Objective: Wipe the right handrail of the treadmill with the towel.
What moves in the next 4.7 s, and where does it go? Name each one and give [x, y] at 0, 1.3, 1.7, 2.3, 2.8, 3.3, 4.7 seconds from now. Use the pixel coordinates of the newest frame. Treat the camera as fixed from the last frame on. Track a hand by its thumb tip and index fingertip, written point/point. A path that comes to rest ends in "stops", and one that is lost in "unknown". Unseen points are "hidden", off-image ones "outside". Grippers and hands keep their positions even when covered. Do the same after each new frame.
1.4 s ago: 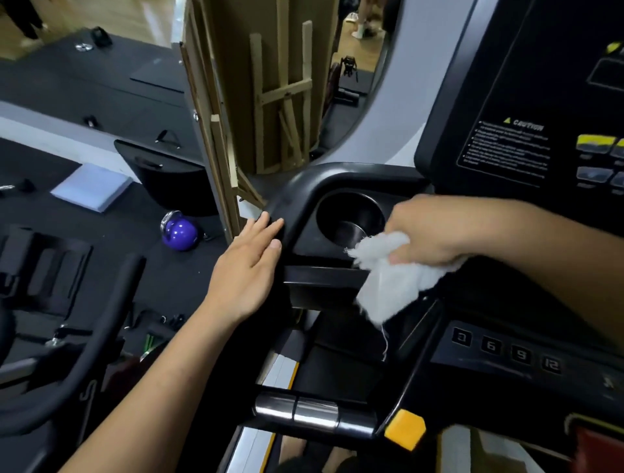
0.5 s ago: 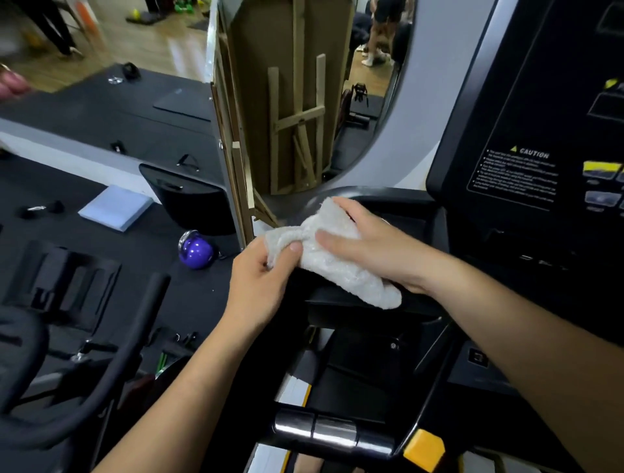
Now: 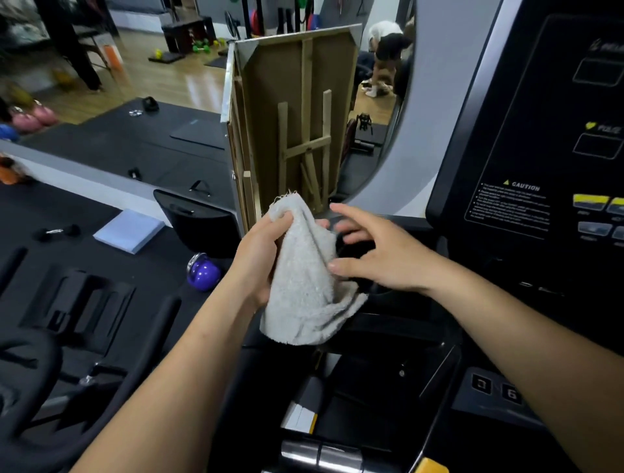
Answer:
white towel: [304, 278] [334, 276] [348, 274] [351, 271] [327, 277] [374, 294] [333, 293]
left hand: [292, 218]/[306, 215] [310, 287]/[326, 263] [319, 271]/[321, 244] [348, 289]/[363, 274] [294, 251]/[300, 239] [288, 253]/[302, 249] [293, 268]/[302, 257]
right hand: [324, 267]/[321, 214] [334, 308]/[367, 329] [381, 301]/[386, 287] [360, 308]/[336, 242] [344, 312]/[341, 279] [393, 312]/[398, 296] [330, 306]/[344, 290]

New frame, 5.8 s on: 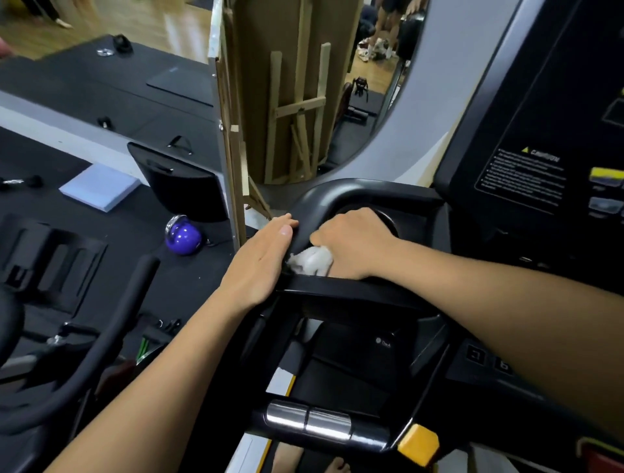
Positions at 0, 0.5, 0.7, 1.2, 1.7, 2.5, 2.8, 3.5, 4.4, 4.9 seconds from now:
white towel: [314, 261] [387, 255] [360, 218] [318, 215] [334, 194] [304, 227] [286, 230] [318, 195] [291, 164] [270, 178]
left hand: [285, 227]/[297, 220] [291, 232]/[300, 222] [280, 226]/[300, 220] [287, 231]/[283, 214] [304, 249]/[295, 215] [264, 233]/[267, 221] [209, 205]/[194, 179] [294, 239]/[286, 222] [205, 119]/[213, 108] [178, 132]/[178, 140]
right hand: [317, 268]/[326, 253] [403, 262]/[395, 249] [377, 225]/[370, 198] [329, 202]/[332, 171] [340, 175]/[335, 178] [320, 213]/[322, 191] [302, 212]/[301, 190] [306, 212]/[302, 190] [339, 106]/[336, 98] [342, 125]/[351, 146]

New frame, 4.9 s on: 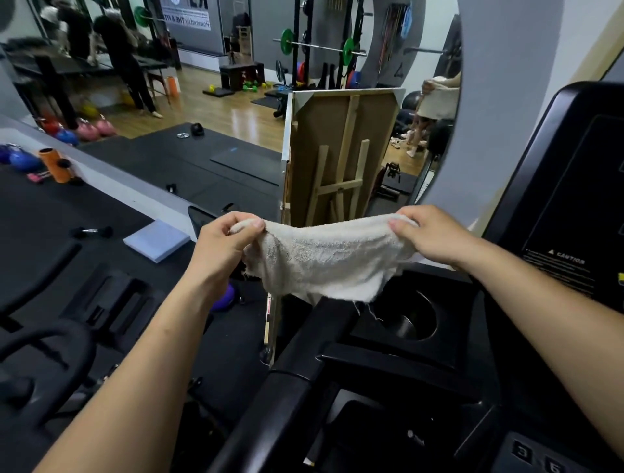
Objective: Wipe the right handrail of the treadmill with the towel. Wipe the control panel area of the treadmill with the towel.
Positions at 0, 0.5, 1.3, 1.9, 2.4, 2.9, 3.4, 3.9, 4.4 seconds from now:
white towel: [327, 257] [324, 266] [326, 259] [352, 309] [365, 290] [364, 293] [451, 343] [531, 356] [521, 400]
left hand: [266, 220]/[263, 225] [262, 235]/[250, 232] [258, 238]/[243, 238] [269, 325]/[276, 299] [317, 321]/[319, 297] [336, 261]/[347, 263] [402, 307]/[398, 293] [402, 306]/[404, 307] [446, 359]/[430, 342]
right hand: [388, 219]/[394, 235] [397, 223]/[400, 211] [404, 208]/[411, 220] [375, 221]/[383, 219] [364, 261]/[365, 255] [327, 319]/[317, 304] [444, 339]/[444, 347] [535, 331]/[515, 328] [477, 421]/[460, 406]

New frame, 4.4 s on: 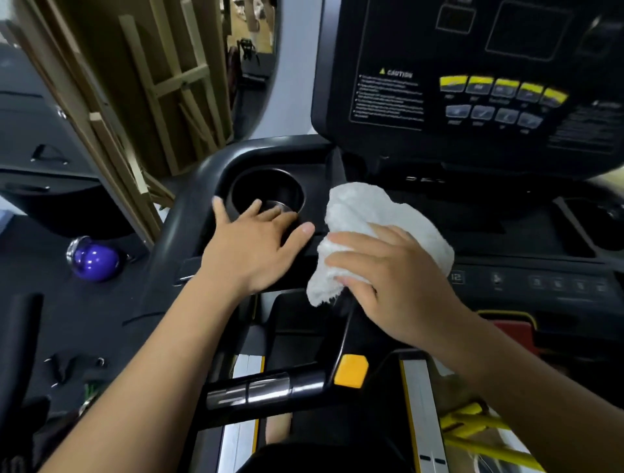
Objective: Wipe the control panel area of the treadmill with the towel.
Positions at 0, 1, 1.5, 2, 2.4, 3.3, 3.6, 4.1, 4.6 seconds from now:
white towel: [375, 234] [376, 268] [338, 332] [290, 359] [272, 358] [231, 402] [249, 411] [329, 357] [352, 282]
left hand: [310, 226]/[300, 216] [311, 344]/[272, 303] [178, 368]/[168, 295] [158, 350]/[162, 304] [149, 360]/[159, 310] [144, 405]/[142, 325] [194, 433]/[191, 344] [315, 437]/[279, 342] [339, 351]/[300, 264]
right hand: [344, 270]/[330, 262] [330, 323]/[334, 334] [314, 402]/[291, 366] [286, 439]/[256, 385] [195, 382]/[218, 361] [219, 466]/[193, 454] [269, 451]/[245, 449] [365, 392]/[327, 392] [375, 311]/[339, 306]

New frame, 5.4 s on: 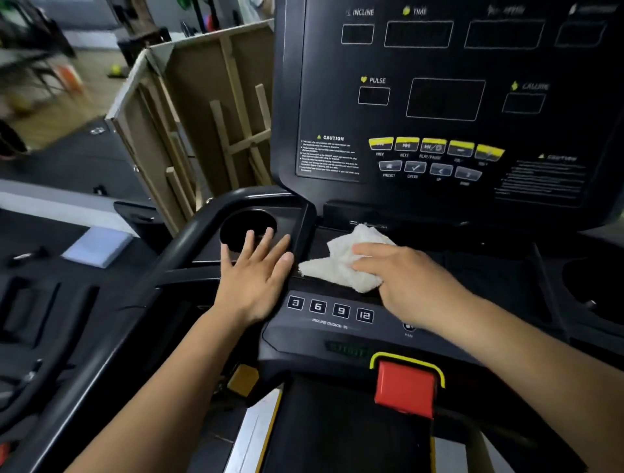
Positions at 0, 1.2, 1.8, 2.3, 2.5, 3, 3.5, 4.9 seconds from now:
white towel: [351, 257] [362, 250] [364, 245] [472, 266] [420, 261] [492, 273] [518, 277] [528, 274]
left hand: [289, 255]/[288, 231] [320, 276]/[317, 248] [306, 270]/[305, 229] [338, 283]/[331, 262] [374, 285]/[372, 245] [380, 295]/[372, 252] [458, 333]/[462, 283] [462, 331]/[467, 288]
right hand: [389, 279]/[342, 266] [330, 275]/[325, 265] [311, 263]/[309, 271] [432, 283]/[434, 282] [379, 279]/[377, 267] [469, 295]/[482, 272] [517, 289]/[531, 279] [514, 289]/[505, 272]

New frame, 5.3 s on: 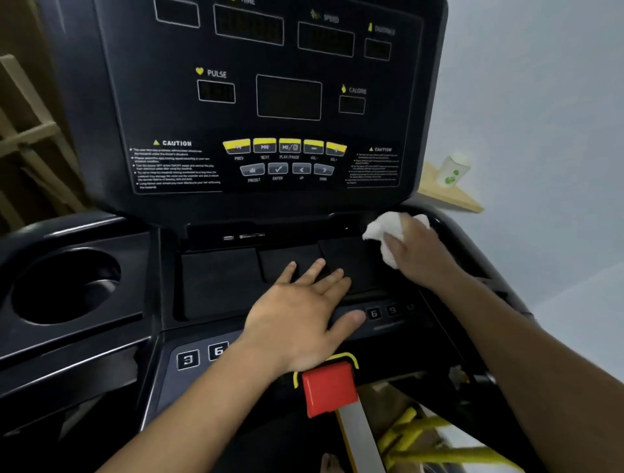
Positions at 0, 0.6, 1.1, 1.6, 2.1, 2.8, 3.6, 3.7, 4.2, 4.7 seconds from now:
white towel: [393, 234] [434, 239] [433, 252] [476, 226] [456, 250] [447, 246] [429, 233] [421, 231] [405, 224] [403, 226]
left hand: [361, 312]/[351, 273] [425, 266]/[418, 232] [417, 231]/[416, 222] [453, 212]/[440, 227] [418, 254]/[412, 243] [443, 271]/[416, 258] [436, 277]/[416, 260] [435, 277]/[416, 262] [435, 269]/[418, 243] [440, 269]/[423, 233]
right hand: [386, 235]/[387, 225] [436, 238]/[444, 184] [460, 262]/[414, 217] [486, 208]/[472, 195] [451, 251]/[437, 251] [461, 261]/[444, 260] [434, 237]/[435, 216] [417, 234]/[422, 206] [406, 253]/[388, 237] [400, 248]/[388, 231]

